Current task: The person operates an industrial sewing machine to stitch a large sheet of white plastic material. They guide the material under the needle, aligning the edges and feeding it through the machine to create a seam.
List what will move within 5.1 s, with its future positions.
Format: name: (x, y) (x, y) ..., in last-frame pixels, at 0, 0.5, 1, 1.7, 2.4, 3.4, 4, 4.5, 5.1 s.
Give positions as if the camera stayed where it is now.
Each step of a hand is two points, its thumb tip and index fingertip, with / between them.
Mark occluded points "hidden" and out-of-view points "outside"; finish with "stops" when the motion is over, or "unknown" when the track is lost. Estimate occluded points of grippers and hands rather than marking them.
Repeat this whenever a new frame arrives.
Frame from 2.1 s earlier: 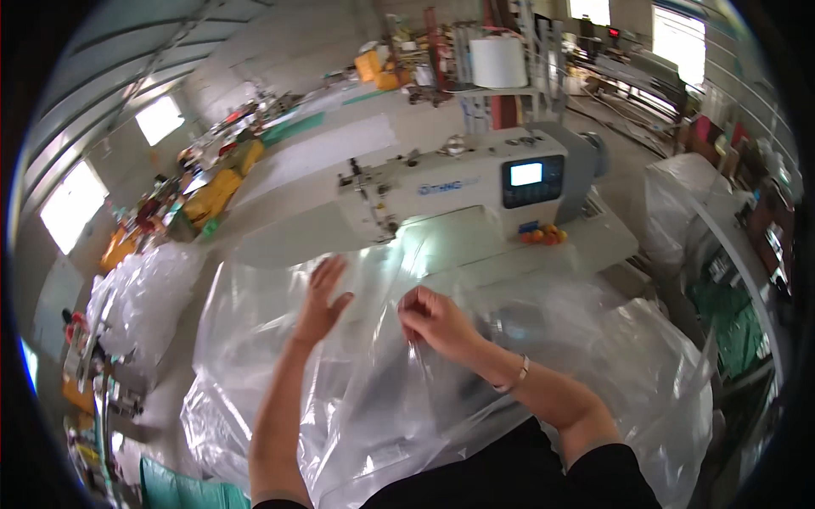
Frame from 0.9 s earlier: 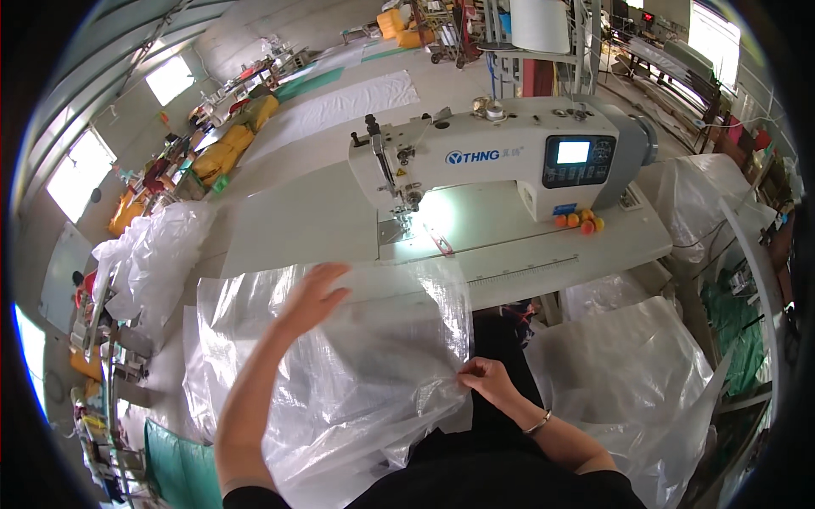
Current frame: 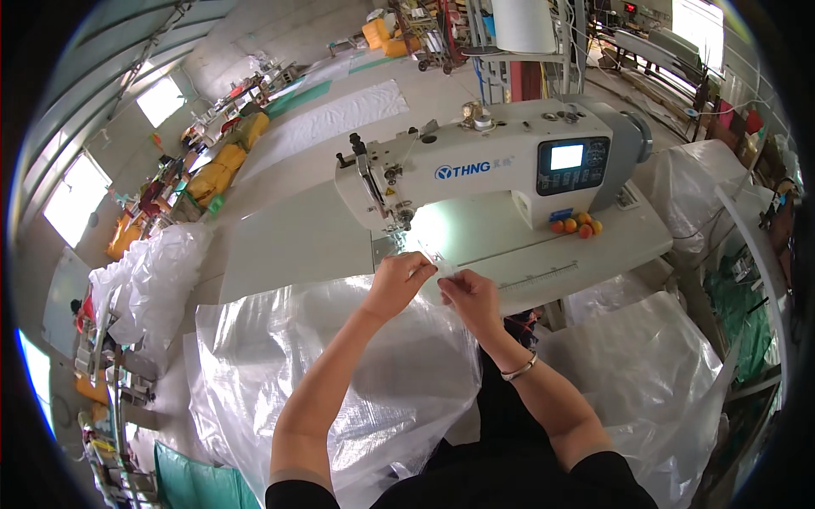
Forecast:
large translucent white plastic sheet: (344, 382) (339, 383) (336, 378) (333, 378) (318, 382) (310, 362) (315, 358) (315, 375) (313, 384)
left hand: (435, 270)/(429, 269) (428, 261)/(424, 273) (410, 260)/(405, 267) (407, 259)/(398, 267) (422, 291)/(409, 270) (414, 281)/(404, 257) (412, 285)/(405, 261) (397, 278)/(391, 256) (375, 464)/(379, 457)
right hand: (440, 284)/(446, 286) (437, 296)/(434, 270) (440, 349)/(439, 329) (420, 289)/(417, 273) (443, 265)/(441, 260) (423, 218)/(424, 220) (420, 215)/(421, 222) (424, 229)/(426, 244) (422, 375)/(428, 344)

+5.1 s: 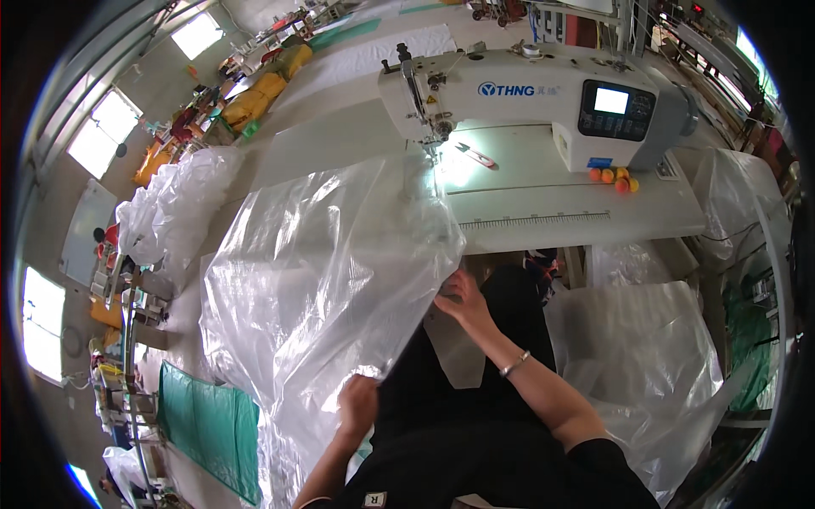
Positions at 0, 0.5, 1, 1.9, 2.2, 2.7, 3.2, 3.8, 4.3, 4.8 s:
large translucent white plastic sheet: (325, 293) (315, 316) (316, 333) (316, 321) (310, 317) (310, 294) (315, 273) (320, 258) (318, 257) (320, 238)
left hand: (372, 388)/(377, 381) (327, 399)/(332, 380) (394, 395)/(390, 381) (420, 400)/(420, 375) (435, 406)/(437, 394) (426, 386)/(426, 379) (430, 332)/(433, 323) (433, 274)/(440, 267) (444, 230)/(452, 220) (430, 198)/(438, 189)
right hand: (437, 299)/(448, 270) (397, 427)/(393, 421) (424, 425)/(426, 424) (400, 352)/(388, 343) (448, 283)/(450, 285) (448, 238)/(452, 230) (444, 227)/(451, 218) (443, 193)/(448, 190) (450, 250)/(454, 245) (438, 225)/(441, 219)

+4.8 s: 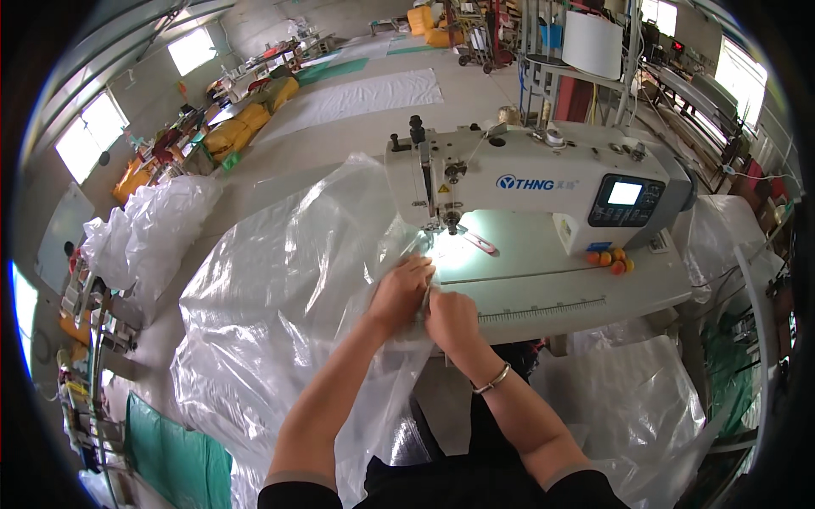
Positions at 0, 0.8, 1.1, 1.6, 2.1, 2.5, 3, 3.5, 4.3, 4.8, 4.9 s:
large translucent white plastic sheet: (306, 318) (299, 336) (294, 354) (305, 369) (305, 369) (301, 365) (302, 352) (299, 337) (301, 328) stops
left hand: (423, 280)/(431, 270) (383, 413)/(383, 400) (370, 400)/(364, 397) (409, 427)/(404, 421) (414, 432)/(418, 429) (421, 430)/(424, 433) (450, 435)/(440, 444) (432, 415)/(424, 420) (458, 343)/(451, 349) (441, 316)/(449, 293) (426, 321)/(433, 303)
right hand: (430, 308)/(434, 302) (387, 405)/(396, 391) (389, 384)/(394, 367) (440, 465)/(441, 469) (407, 473)/(423, 465) (445, 369)/(432, 355) (441, 293)/(451, 291) (441, 298)/(445, 294) (444, 282)/(447, 281) (445, 305)/(449, 302) (445, 305)/(450, 299)

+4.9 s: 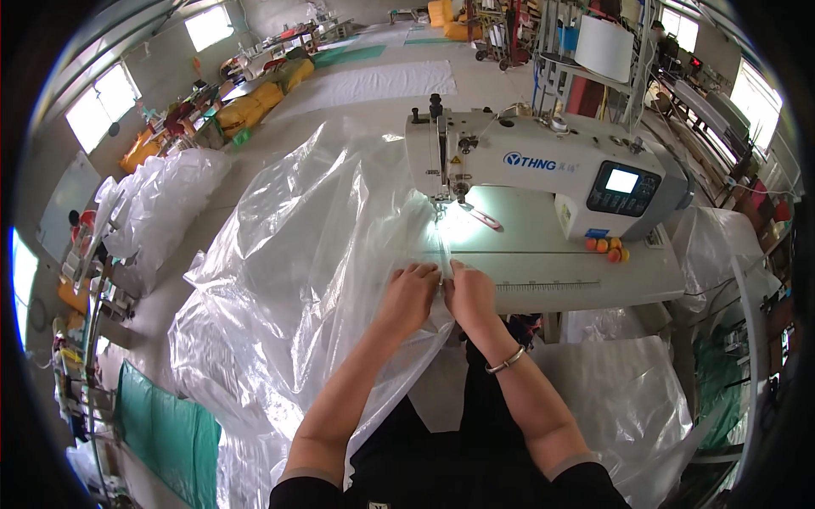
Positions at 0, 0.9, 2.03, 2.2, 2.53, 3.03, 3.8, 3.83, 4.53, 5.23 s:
large translucent white plastic sheet: (312, 293) (306, 291) (313, 291) (313, 285) (313, 267) (311, 267) (308, 285) (309, 286) stops
left hand: (429, 289)/(438, 272) (430, 255)/(437, 242) (449, 277)/(447, 256) (444, 275)/(444, 256) (436, 245)/(439, 234) (429, 217)/(428, 212) (436, 267)/(441, 240) (436, 267)/(440, 239) (437, 273)/(439, 239) (435, 277)/(438, 256)
right hand: (449, 276)/(454, 271) (444, 258)/(444, 250) (448, 318)/(449, 306) (441, 312)/(443, 301) (435, 284)/(441, 275) (440, 257)/(440, 246) (425, 333)/(422, 330) (422, 333)/(419, 328) (455, 312)/(437, 314) (468, 312)/(482, 309)

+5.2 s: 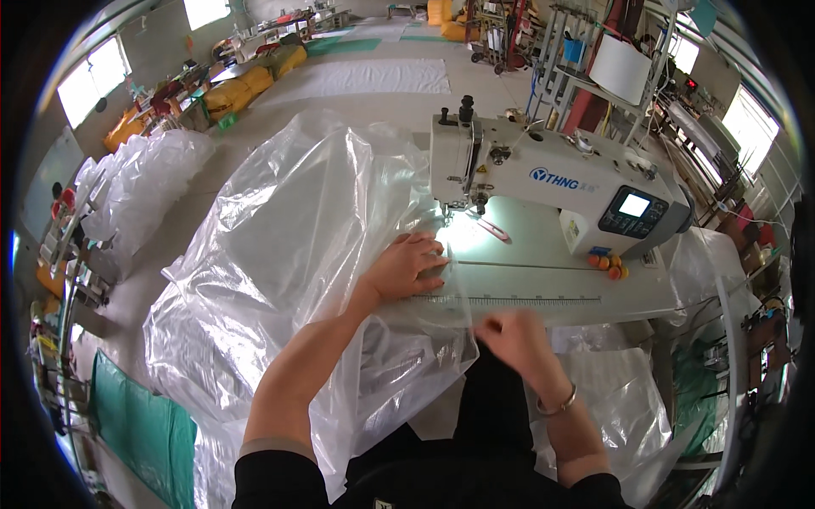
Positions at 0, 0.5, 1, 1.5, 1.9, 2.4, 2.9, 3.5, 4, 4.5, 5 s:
large translucent white plastic sheet: (299, 293) (303, 287) (313, 270) (315, 276) (317, 277) (319, 285) (309, 312) (283, 319) (305, 305) (280, 282) (271, 283)
left hand: (440, 285)/(445, 263) (440, 281)/(443, 255) (430, 267)/(444, 246) (432, 254)/(442, 234) (412, 216)/(424, 202) (307, 287)/(307, 247) (391, 426)/(400, 394) (311, 376)/(314, 363) (243, 345)/(229, 324) (168, 304)/(160, 297) (220, 260)/(226, 237)
right hand: (475, 324)/(489, 321) (458, 274)/(459, 261) (449, 269)/(449, 252) (442, 255)/(447, 241) (446, 252)/(451, 240) (461, 246)/(460, 241) (464, 255)/(479, 235) (382, 388)/(382, 400) (405, 399)/(398, 421) (354, 395)/(374, 393) (331, 312)/(319, 274)

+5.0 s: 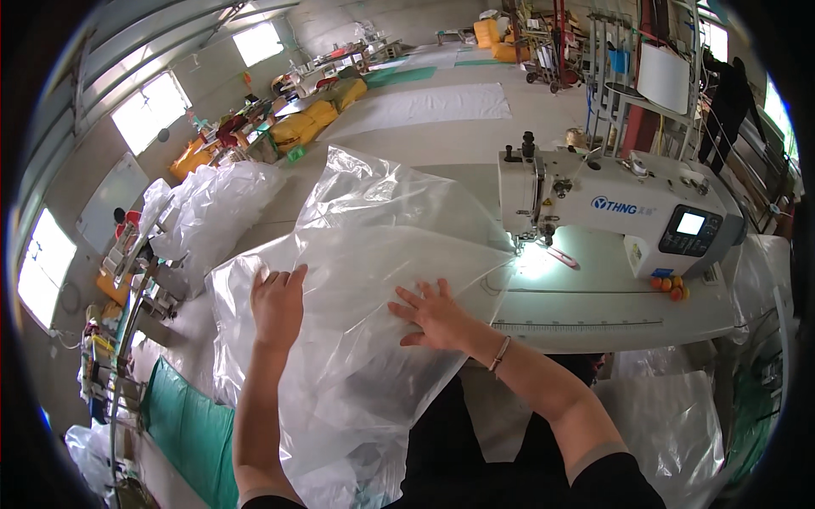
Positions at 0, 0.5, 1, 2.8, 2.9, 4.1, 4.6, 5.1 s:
large translucent white plastic sheet: (350, 312) (344, 325) (365, 338) (401, 346) (399, 348) (393, 350) (391, 347) (397, 342)
left hand: (302, 290)/(308, 270) (408, 451)/(409, 447) (404, 454)/(420, 433) (513, 279)/(515, 260) (513, 279)/(515, 260) (507, 277)/(515, 266) (506, 274)/(516, 268) (502, 266)/(506, 255)
right hand: (406, 339)/(395, 304) (404, 412)/(402, 391) (450, 370)/(448, 354) (525, 261)/(530, 278) (524, 260)/(530, 278) (521, 280)/(521, 274) (523, 300)/(524, 290) (513, 285)/(514, 281)

